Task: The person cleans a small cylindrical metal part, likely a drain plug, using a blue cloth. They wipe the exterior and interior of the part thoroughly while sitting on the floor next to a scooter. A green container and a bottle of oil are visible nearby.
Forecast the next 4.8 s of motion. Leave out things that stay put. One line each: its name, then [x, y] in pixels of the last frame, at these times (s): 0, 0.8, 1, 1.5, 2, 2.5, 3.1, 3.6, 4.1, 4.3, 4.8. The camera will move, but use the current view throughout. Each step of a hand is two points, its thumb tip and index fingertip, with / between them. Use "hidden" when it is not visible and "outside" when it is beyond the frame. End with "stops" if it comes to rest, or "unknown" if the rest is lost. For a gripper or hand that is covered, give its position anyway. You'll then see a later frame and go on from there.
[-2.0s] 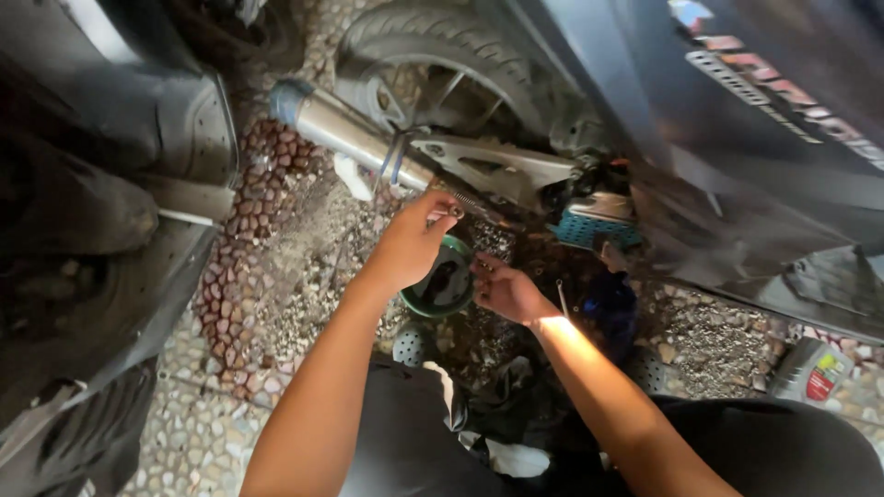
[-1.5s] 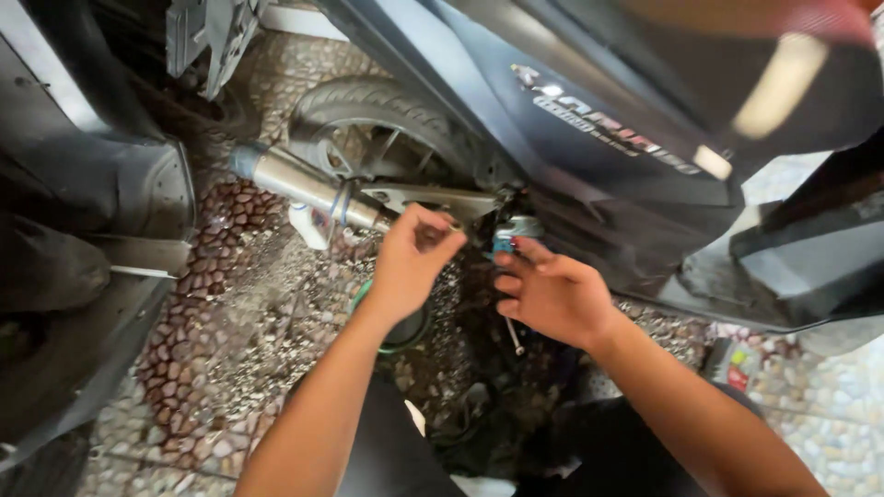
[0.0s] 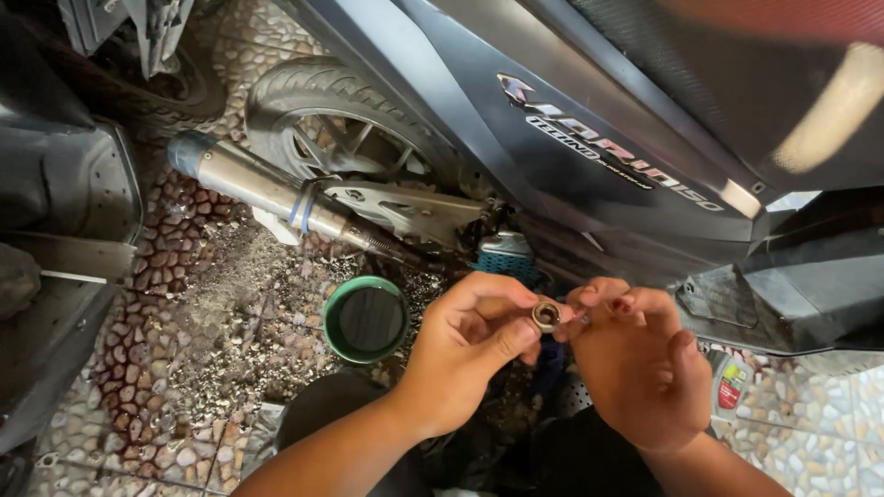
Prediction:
small cylindrical metal part: [546, 316] [552, 325] [556, 331] [555, 336] [548, 331] [542, 318] [550, 337] [548, 339] [545, 327] stops
left hand: [529, 325]/[531, 305] [538, 338]/[544, 310] [542, 345]/[551, 316] [539, 347]/[549, 322] [536, 350]/[531, 318] [526, 332]/[520, 306] [537, 353]/[527, 328] [534, 356]/[523, 328] [528, 341]/[521, 320] stops
right hand: [689, 338]/[623, 318] [660, 389]/[588, 333] [645, 407]/[577, 338] [660, 387]/[587, 327] [692, 394]/[601, 338] [711, 283]/[633, 300] [721, 378]/[578, 332] [732, 382]/[576, 347] [739, 322]/[615, 306] [694, 275]/[622, 301] [569, 335]/[566, 310]

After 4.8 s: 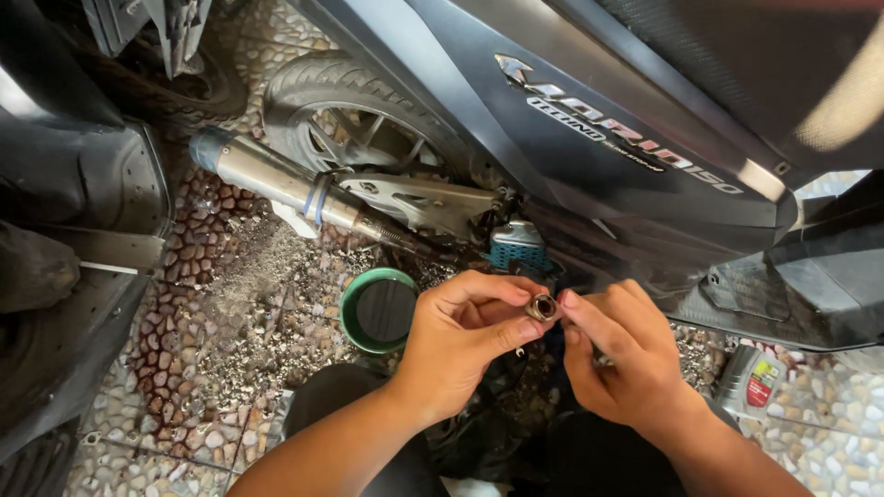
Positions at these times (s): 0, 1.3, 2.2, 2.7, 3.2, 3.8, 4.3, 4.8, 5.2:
small cylindrical metal part: [543, 306] [539, 297] [539, 303] [530, 292] [533, 290] [537, 303] [540, 308] stops
left hand: [528, 327]/[519, 300] [526, 319]/[528, 287] [525, 310]/[540, 287] [514, 301]/[521, 277] [515, 306]/[511, 283] [522, 320]/[524, 294] [526, 329]/[524, 302] [523, 322]/[526, 296] [526, 327]/[530, 297]
right hand: [572, 320]/[567, 292] [642, 339]/[595, 303] [595, 338]/[558, 311] [595, 325]/[559, 305] [629, 329]/[592, 307] [615, 326]/[585, 306] [586, 350]/[551, 347] [580, 368]/[571, 361] [581, 359]/[565, 346]

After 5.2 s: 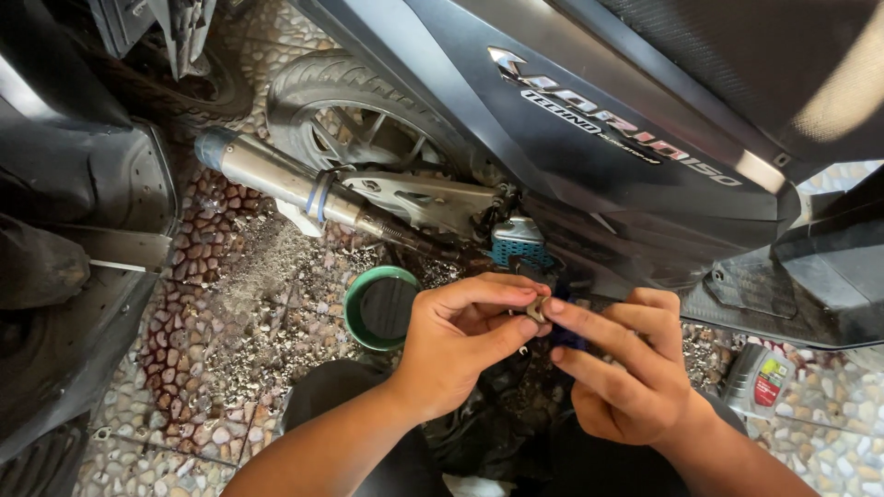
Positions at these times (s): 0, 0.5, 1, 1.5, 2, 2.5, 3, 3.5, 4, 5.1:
small cylindrical metal part: [540, 309] [543, 312] [542, 313] [543, 315] [539, 312] [547, 321] [544, 307] [546, 306] [541, 309] [520, 280]
left hand: [526, 326]/[529, 297] [524, 330]/[522, 300] [529, 332]/[528, 302] [527, 330]/[529, 304] [526, 328]/[529, 302] [522, 327]/[539, 302] [527, 323]/[524, 300] [523, 322]/[521, 300] [527, 325]/[523, 304] [498, 282]/[502, 283]
right hand: [581, 358]/[564, 345] [580, 368]/[565, 359] [582, 354]/[562, 342] [576, 357]/[558, 347] [571, 347]/[558, 339] [606, 343]/[619, 326] [593, 348]/[606, 329] [548, 351]/[551, 321] [547, 359]/[551, 331] [529, 336]/[540, 301]

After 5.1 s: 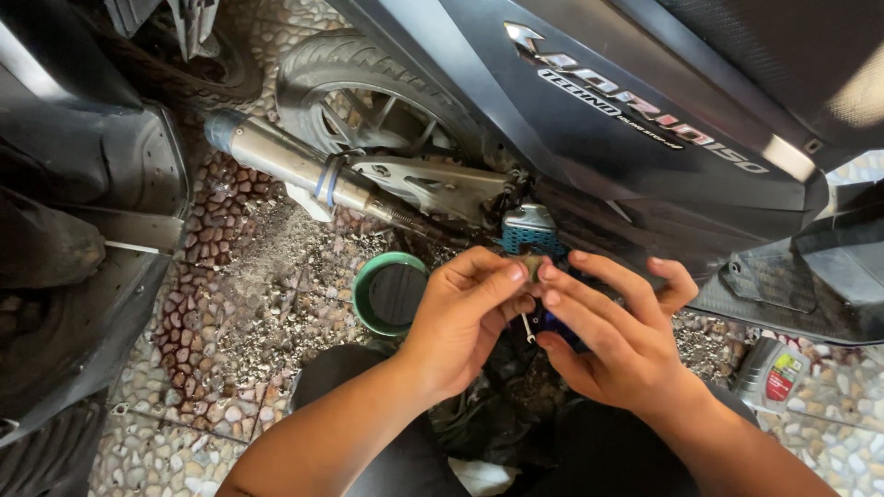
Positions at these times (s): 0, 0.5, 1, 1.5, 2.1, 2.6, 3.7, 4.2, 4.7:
small cylindrical metal part: [532, 269] [531, 264] [532, 270] [533, 277] [538, 278] [537, 279] [543, 285] [553, 287] [545, 281]
left hand: [509, 270]/[514, 271] [508, 266]/[517, 270] [509, 267]/[520, 269] [508, 267]/[526, 274] [518, 276]/[530, 278] [513, 275]/[527, 275] [542, 305]/[527, 275] [549, 303]/[536, 278] [531, 293]/[533, 264]
right hand: [539, 326]/[553, 291] [539, 320]/[562, 283] [542, 333]/[561, 298] [554, 321]/[575, 279] [543, 326]/[544, 287] [556, 313]/[550, 288] [571, 316]/[552, 282] [567, 297]/[562, 289] [570, 305]/[578, 296]

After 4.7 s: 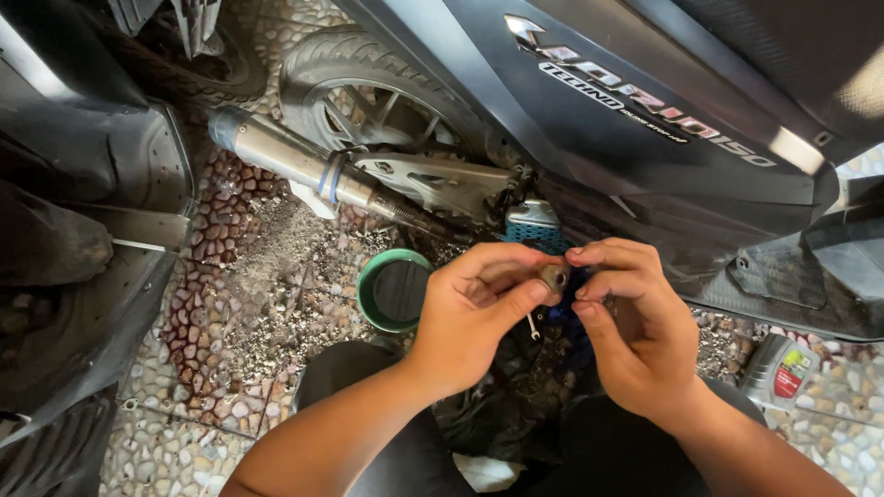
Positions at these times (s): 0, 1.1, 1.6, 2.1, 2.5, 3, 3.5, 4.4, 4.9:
small cylindrical metal part: [552, 277] [540, 271] [530, 259] [529, 257] [537, 266] [539, 268] [550, 277] [544, 286] [540, 295]
left hand: [538, 290]/[539, 260] [522, 282]/[524, 260] [520, 279]/[515, 252] [515, 275]/[513, 253] [525, 282]/[529, 248] [528, 284]/[534, 255] [539, 296]/[545, 268] [547, 310]/[524, 252] [545, 308]/[530, 221]
right hand: [578, 302]/[585, 293] [588, 316]/[576, 298] [581, 338]/[595, 303] [641, 332]/[606, 264] [692, 262]/[613, 225] [596, 380]/[587, 274] [616, 317]/[567, 269] [615, 330]/[571, 298] [577, 332]/[539, 281]

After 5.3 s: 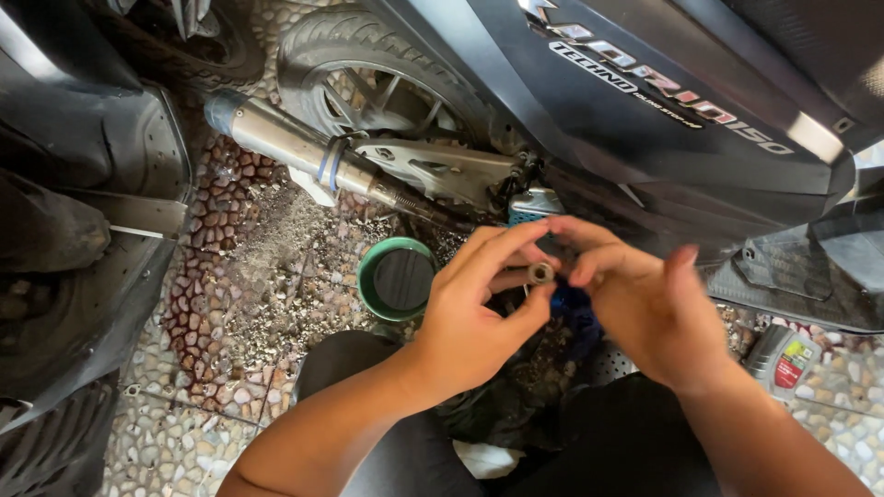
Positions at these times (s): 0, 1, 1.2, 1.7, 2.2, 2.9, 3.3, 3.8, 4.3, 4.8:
small cylindrical metal part: [541, 273] [556, 268] [551, 275] [535, 259] [550, 277] [554, 277] [547, 270] [558, 276] [558, 274] [579, 303]
left hand: [547, 290]/[547, 227] [541, 295]/[534, 262] [538, 298]/[531, 267] [526, 283]/[517, 256] [546, 301]/[555, 262] [549, 298]/[554, 256] [530, 279]/[547, 247] [544, 296]/[561, 257] [540, 284]/[558, 258] [564, 320]/[553, 299]
right hand: [691, 250]/[574, 278] [726, 351]/[582, 257] [624, 376]/[561, 262] [660, 366]/[572, 281] [621, 370]/[556, 272] [586, 359]/[569, 261] [600, 369]/[573, 281] [604, 360]/[580, 265] [580, 299]/[598, 275] [569, 301]/[589, 292]

